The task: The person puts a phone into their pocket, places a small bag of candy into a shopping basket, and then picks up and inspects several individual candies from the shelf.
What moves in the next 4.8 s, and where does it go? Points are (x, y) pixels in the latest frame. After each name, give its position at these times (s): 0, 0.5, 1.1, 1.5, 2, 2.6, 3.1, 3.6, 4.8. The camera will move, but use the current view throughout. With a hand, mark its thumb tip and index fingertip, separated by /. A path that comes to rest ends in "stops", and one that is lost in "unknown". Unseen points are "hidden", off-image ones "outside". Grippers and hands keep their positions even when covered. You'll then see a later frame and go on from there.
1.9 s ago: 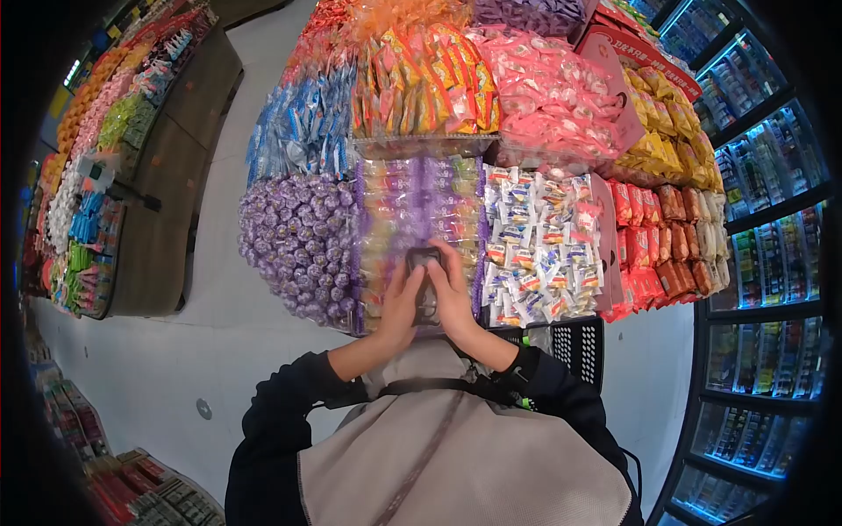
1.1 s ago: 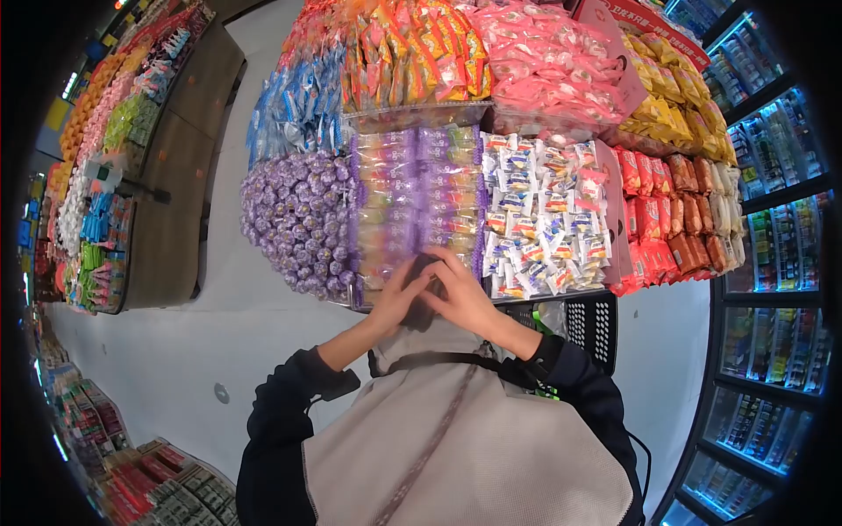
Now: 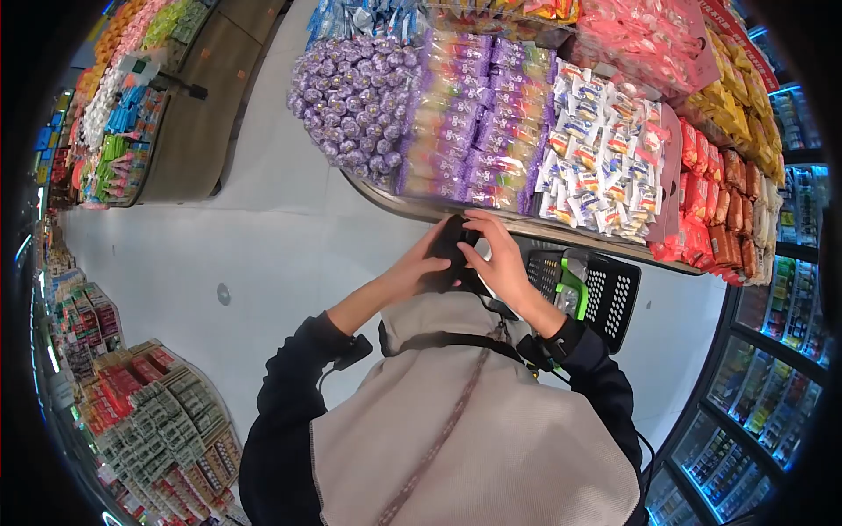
black phone: (446, 252) (410, 203) (363, 242) (367, 261) (357, 280) (359, 281) hidden hidden hidden
left hand: (449, 262)/(452, 219) (412, 195)/(424, 180) (364, 235)/(370, 221) (376, 257)/(379, 241) (361, 271)/(367, 265) (364, 274)/(367, 259) (380, 267)/(383, 254) (375, 261)/(386, 250) (389, 264)/(400, 252)
right hand: (462, 249)/(467, 224) (434, 208)/(428, 188) (397, 253)/(397, 255) (394, 262)/(394, 265) (384, 268)/(381, 262) (396, 264)/(391, 259) (393, 257)/(388, 249) (398, 256)/(390, 250) (396, 266)/(385, 260)

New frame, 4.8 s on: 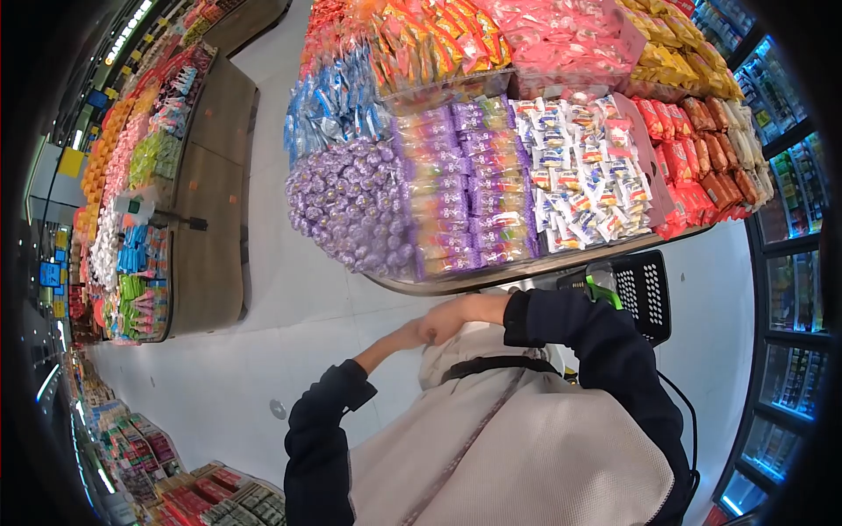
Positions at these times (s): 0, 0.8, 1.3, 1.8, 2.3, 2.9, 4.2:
purple and clear jelly candy packet: hidden hidden hidden hidden (508, 216) (513, 200) (489, 177)
left hand: (433, 343)/(439, 329) (432, 330)/(433, 332) (418, 243)/(415, 241) (443, 174)/(442, 158) (438, 169)/(436, 156) (502, 206)/(501, 192) (465, 140)/(467, 138)
right hand: (440, 343)/(428, 341) (441, 316)/(438, 309) (506, 265)/(500, 264) (525, 241)/(518, 241) (530, 210)/(524, 212) (508, 200)/(502, 185) (495, 191)/(480, 172)

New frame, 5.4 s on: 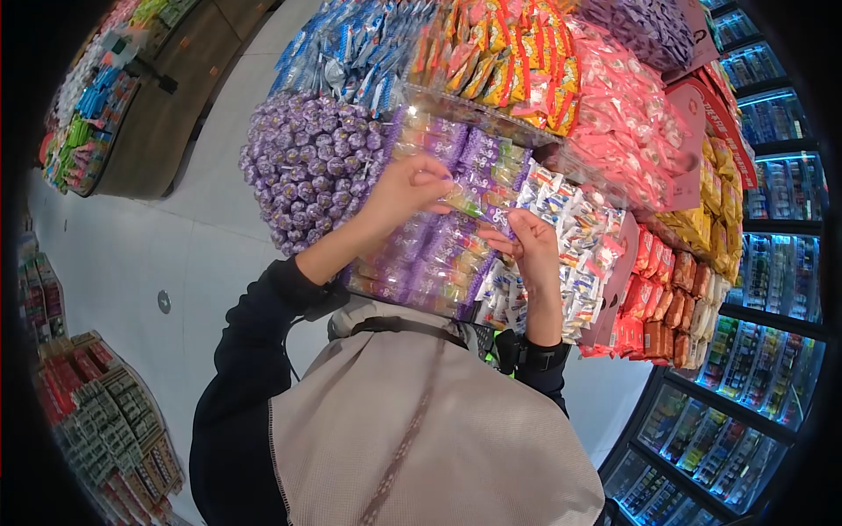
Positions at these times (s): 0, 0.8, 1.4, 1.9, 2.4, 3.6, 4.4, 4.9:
purple and clear jelly candy packet: (475, 206) (458, 256) (451, 259) (451, 259) (451, 259) hidden hidden hidden
pink marshmallow candy packet: hidden hidden hidden hidden hidden hidden (557, 97) (604, 178)
left hand: (447, 185)/(448, 180) (438, 264)/(451, 236) (418, 216)/(433, 197) (402, 191)/(414, 175) (403, 197)/(417, 183) (435, 247)/(442, 232) (453, 236)/(461, 220) (475, 202)/(486, 177)
right hand: (515, 211)/(500, 211) (486, 249)/(479, 245) (497, 244)/(490, 234) (495, 246)/(485, 239) (494, 248)/(485, 241) (502, 243)/(501, 233) (555, 119)/(559, 107) (611, 209)/(602, 188)

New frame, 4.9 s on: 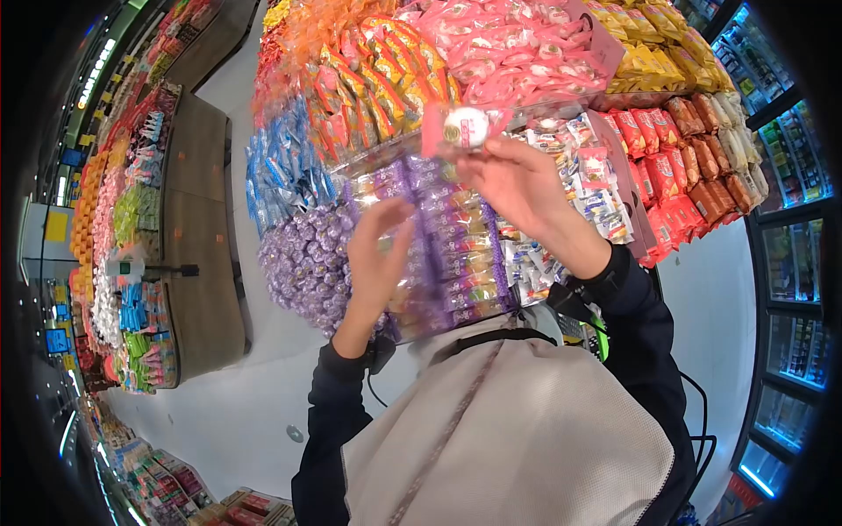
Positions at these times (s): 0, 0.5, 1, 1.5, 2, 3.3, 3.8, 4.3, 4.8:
pink marshmallow candy packet: (463, 128) (452, 184) (456, 210) (456, 223) (462, 231) (612, 382) (651, 452) (647, 406) (654, 385)
left hand: (408, 224)/(400, 201) (420, 198)/(419, 191) (436, 200)/(432, 199) (437, 194)/(436, 197) (442, 229)/(443, 225) (548, 371)/(553, 361) (652, 448)/(656, 434) (643, 399)/(644, 395) (648, 386)/(648, 377)
right hand: (493, 143)/(470, 135) (476, 198)/(455, 188) (463, 229)/(460, 208) (469, 234)/(472, 230) (468, 245)/(470, 231) (605, 386)/(612, 377) (662, 443)/(660, 434) (644, 412)/(651, 399) (659, 383)/(656, 380)

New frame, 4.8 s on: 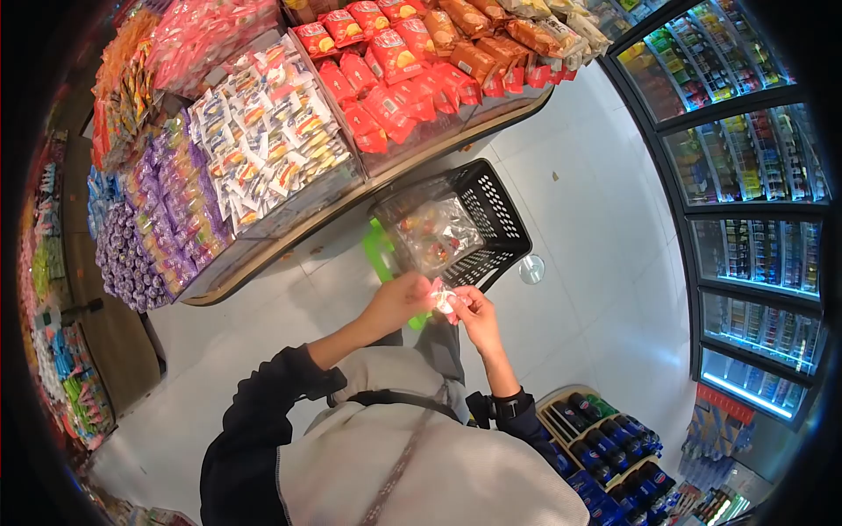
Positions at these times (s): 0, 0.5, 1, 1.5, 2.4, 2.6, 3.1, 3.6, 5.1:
pink marshmallow candy packet: (443, 301) (499, 279) (517, 229) (478, 220) (450, 223) (445, 223) (438, 224) (435, 217) hidden
left hand: (430, 304)/(428, 291) (499, 288)/(492, 274) (519, 231)/(510, 228) (449, 230)/(443, 233) (421, 227)/(416, 222) (413, 223)/(412, 222) (416, 222)/(415, 222) (424, 219)/(412, 221) (479, 207)/(470, 198)
right hand: (450, 298)/(449, 295) (501, 280)/(499, 271) (523, 230)/(523, 223) (479, 221)/(481, 216) (451, 226)/(453, 219) (448, 223)/(449, 220) (439, 227)/(442, 222) (443, 229)/(446, 223) (502, 208)/(493, 206)

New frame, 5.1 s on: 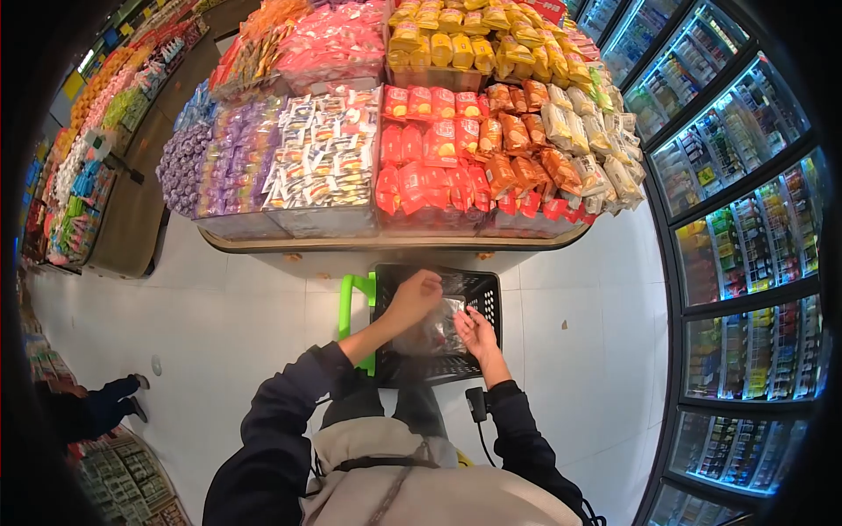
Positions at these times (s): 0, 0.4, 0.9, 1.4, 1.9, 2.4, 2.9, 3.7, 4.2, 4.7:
white and blue wrapped candy: hidden hidden hidden hidden hidden hidden (303, 92) (222, 126) (232, 122) (231, 122)
left hand: (438, 291)/(436, 281) (296, 261)/(299, 251) (195, 259)/(200, 250) (187, 226)/(193, 219) (202, 177)/(208, 173) (198, 154)/(205, 149) (200, 150)/(207, 146) (218, 121)/(223, 114) (222, 122)/(223, 123) (223, 122)/(224, 124)
right hand: (473, 312)/(468, 308) (439, 310)/(435, 303) (304, 279)/(302, 272) (251, 227)/(249, 224) (249, 175)/(247, 175) (288, 104)/(287, 93) (300, 105)/(298, 98) (220, 132)/(228, 124) (242, 117)/(245, 115) (239, 116)/(243, 112)

